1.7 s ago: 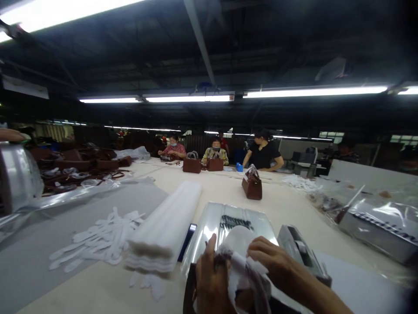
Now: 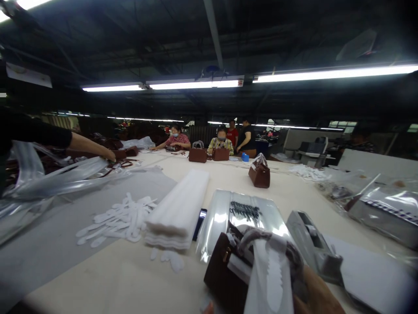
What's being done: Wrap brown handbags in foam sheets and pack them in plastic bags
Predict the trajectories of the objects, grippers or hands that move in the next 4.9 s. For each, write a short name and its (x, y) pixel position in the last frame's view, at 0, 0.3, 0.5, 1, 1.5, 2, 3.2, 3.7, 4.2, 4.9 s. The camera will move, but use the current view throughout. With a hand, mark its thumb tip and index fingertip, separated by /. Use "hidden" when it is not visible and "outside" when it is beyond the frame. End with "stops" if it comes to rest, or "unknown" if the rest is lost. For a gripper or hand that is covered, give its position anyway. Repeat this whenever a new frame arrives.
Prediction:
brown handbag: hidden (260, 303) (260, 296) (265, 283) (267, 292) (256, 280) (264, 286) (260, 281) (256, 276) (255, 278)
white foam sheet: hidden hidden outside (276, 217) (276, 217) (267, 216) (280, 270) (272, 267) (265, 264) (260, 264)
piece of clear tape: hidden hidden hidden hidden hidden hidden hidden hidden (333, 271) outside

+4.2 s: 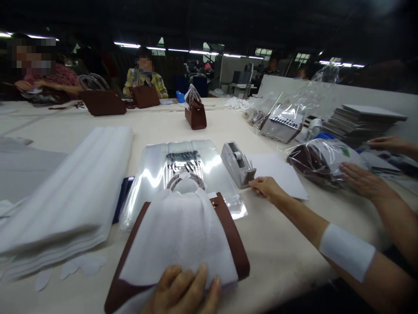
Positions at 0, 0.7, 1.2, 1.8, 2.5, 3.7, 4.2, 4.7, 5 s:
brown handbag: (178, 247) (176, 251) (180, 250) (183, 250) (180, 280) (174, 268) (180, 257) (184, 248) (181, 254)
white foam sheet: (180, 240) (169, 251) (176, 245) (181, 246) outside (150, 276) (167, 258) (178, 246) (162, 265)
piece of clear tape: (249, 184) (225, 282) (224, 292) hidden hidden hidden hidden hidden hidden
piece of clear tape: hidden hidden hidden hidden hidden hidden (247, 165) (250, 187) (234, 206)
left hand: (206, 296)/(219, 284) (202, 302)/(219, 292) (213, 300)/(222, 291) (210, 313)/(228, 299) outside outside unknown
right hand: (250, 180)/(252, 184) (230, 279)/(231, 286) (222, 303)/(224, 285) (249, 294)/(256, 292) (140, 261)/(138, 226) outside (245, 156)/(246, 159) (250, 183)/(253, 186) (239, 204)/(239, 198)

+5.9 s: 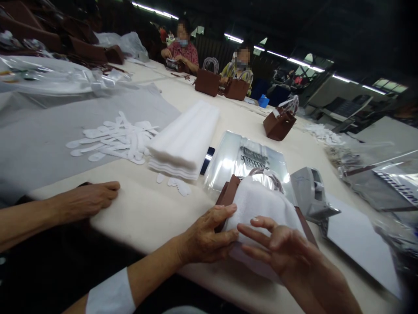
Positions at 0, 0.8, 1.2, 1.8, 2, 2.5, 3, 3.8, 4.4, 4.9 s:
brown handbag: (263, 220) (270, 227) (269, 226) (270, 228) (273, 229) (274, 231) (272, 225) (270, 225) (286, 245) (337, 244)
white foam sheet: (265, 211) (270, 222) (269, 216) (270, 223) (273, 225) (274, 227) (270, 218) (270, 216) (285, 239) (338, 245)
piece of clear tape: (239, 234) (247, 244) (238, 235) (238, 241) (242, 241) hidden hidden hidden hidden hidden
left hand: (230, 245)/(239, 235) (231, 245)/(238, 237) (230, 245)/(239, 235) (232, 244)/(237, 241) (234, 244)/(236, 242) (247, 250)/(240, 240) (238, 250)/(244, 240) (264, 268)/(269, 233) (250, 277)/(253, 270) (227, 203)/(235, 190)
right hand: (291, 230)/(281, 252) (269, 270)/(263, 292) (261, 233)/(252, 243) (256, 257)/(249, 280) (260, 256)/(251, 268) (238, 281)/(228, 299) (279, 280)/(279, 249) (275, 268)/(273, 240) (302, 175)/(292, 188) unknown

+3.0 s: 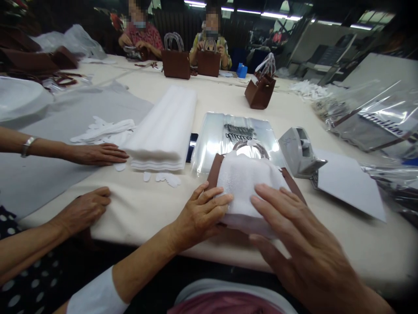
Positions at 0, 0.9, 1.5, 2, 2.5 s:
brown handbag: (253, 192) (254, 193) (266, 206) (312, 192) (363, 178)
white foam sheet: (251, 186) (253, 184) (265, 201) (313, 193) (368, 184)
clear printed plastic bag: (239, 140) (239, 140) (239, 140) (239, 140) (240, 151)
left hand: (227, 223)/(230, 213) (252, 231)/(253, 199) (241, 242)/(244, 235) (215, 184)/(220, 169) (221, 180)/(222, 171)
right hand: (256, 238)/(251, 211) (263, 229)/(258, 205) (275, 136)/(270, 152) unknown

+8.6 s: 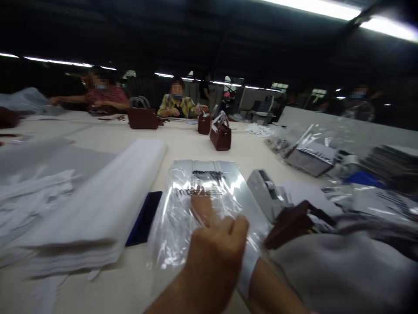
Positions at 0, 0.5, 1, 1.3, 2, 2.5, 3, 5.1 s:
brown handbag: (346, 266) outside outside outside (234, 305) (225, 256) (217, 248) (218, 211)
white foam sheet: (353, 275) outside outside outside (240, 289) (237, 240) (235, 234) (221, 205)
clear printed plastic bag: (204, 214) (211, 205) (210, 209) (201, 214) (205, 211) (213, 222) (216, 222) (213, 209)
left hand: (236, 229)/(242, 232) (242, 214)/(237, 217) (245, 223)/(243, 220) (231, 273)/(242, 266) (155, 276)/(160, 267) (167, 311)/(171, 311) (198, 310)/(205, 307) outside

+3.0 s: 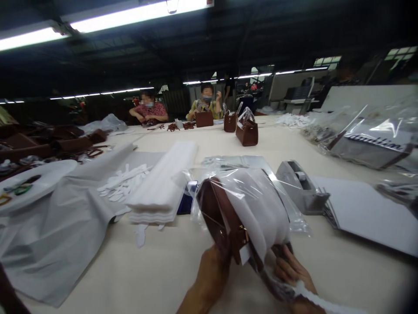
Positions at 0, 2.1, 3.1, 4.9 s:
brown handbag: (242, 216) (242, 189) stops
white foam sheet: (256, 208) (244, 185) stops
clear printed plastic bag: (242, 202) (238, 190) (238, 190) (242, 177)
white cardboard sheet: (369, 214) (369, 214) (361, 200) (263, 241)
left hand: (228, 254)/(233, 255) (347, 289)/(346, 281) (346, 217)/(345, 221) (226, 196)/(230, 186)
right hand: (285, 249)/(281, 256) (359, 233)/(355, 207) (368, 234)/(357, 209) (302, 238)/(294, 243)

